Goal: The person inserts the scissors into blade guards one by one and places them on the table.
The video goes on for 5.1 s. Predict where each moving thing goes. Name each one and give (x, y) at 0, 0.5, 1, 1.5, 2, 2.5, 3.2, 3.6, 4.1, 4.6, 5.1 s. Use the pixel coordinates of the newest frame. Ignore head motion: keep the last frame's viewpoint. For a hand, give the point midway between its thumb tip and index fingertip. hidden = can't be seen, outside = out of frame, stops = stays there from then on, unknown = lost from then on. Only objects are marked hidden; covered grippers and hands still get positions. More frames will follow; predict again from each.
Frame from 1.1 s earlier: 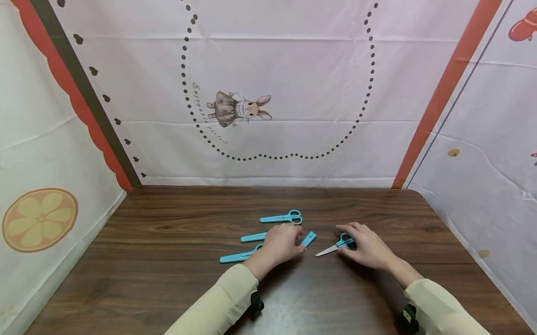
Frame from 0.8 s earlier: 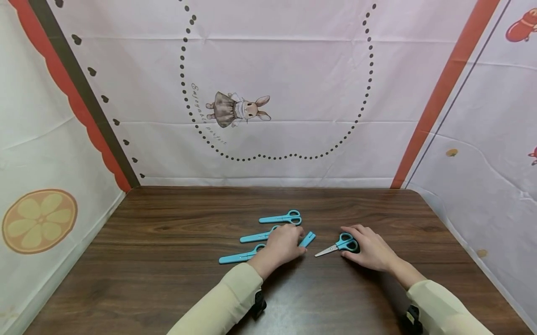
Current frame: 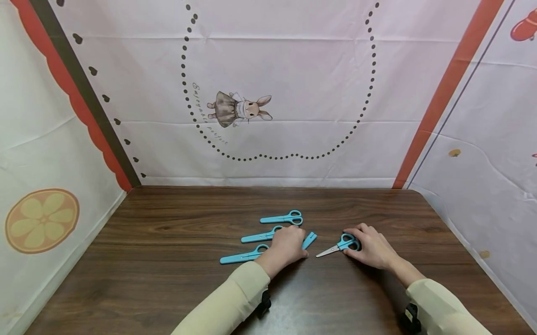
light blue scissors: (339, 247) (339, 247) (341, 246) (341, 244) (342, 242) (340, 240) (330, 236) (321, 233) (314, 234) (306, 233) (298, 232)
light blue blade guard: (308, 242) (309, 242) (311, 244) (310, 244) (307, 242) (301, 240) (287, 238) (279, 239) (276, 240) (272, 237) (268, 236)
left hand: (302, 250) (304, 249) (299, 250) (297, 250) (295, 246) (290, 244) (278, 240) (270, 240) (267, 242) (264, 239) (259, 238)
right hand: (342, 243) (343, 244) (344, 240) (346, 238) (347, 239) (346, 238) (337, 235) (328, 233) (321, 234) (313, 233) (305, 232)

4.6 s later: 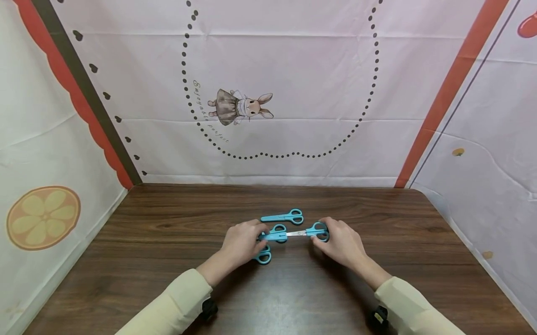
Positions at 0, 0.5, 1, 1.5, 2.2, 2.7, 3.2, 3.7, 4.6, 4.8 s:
light blue scissors: (306, 233) (298, 232) (292, 232) (289, 232) (290, 233) (289, 233) (287, 232) (287, 231) (288, 236) (291, 239)
right hand: (314, 232) (305, 232) (299, 231) (296, 230) (296, 231) (295, 230) (294, 230) (292, 229) (293, 235) (296, 239)

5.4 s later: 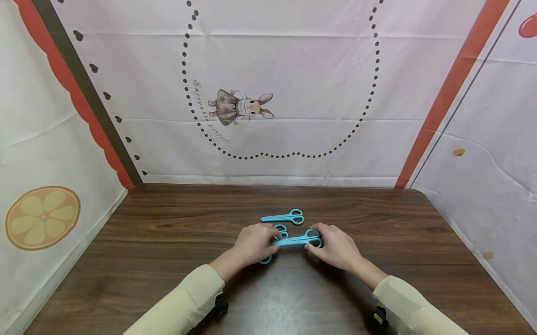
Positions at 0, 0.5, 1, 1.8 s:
light blue scissors: (301, 239) (310, 239) (318, 235) (324, 235)
light blue blade guard: (288, 242) (297, 240) (305, 237) (312, 236)
left hand: (277, 244) (287, 243) (295, 239) (303, 237)
right hand: (305, 239) (314, 237) (322, 235) (331, 233)

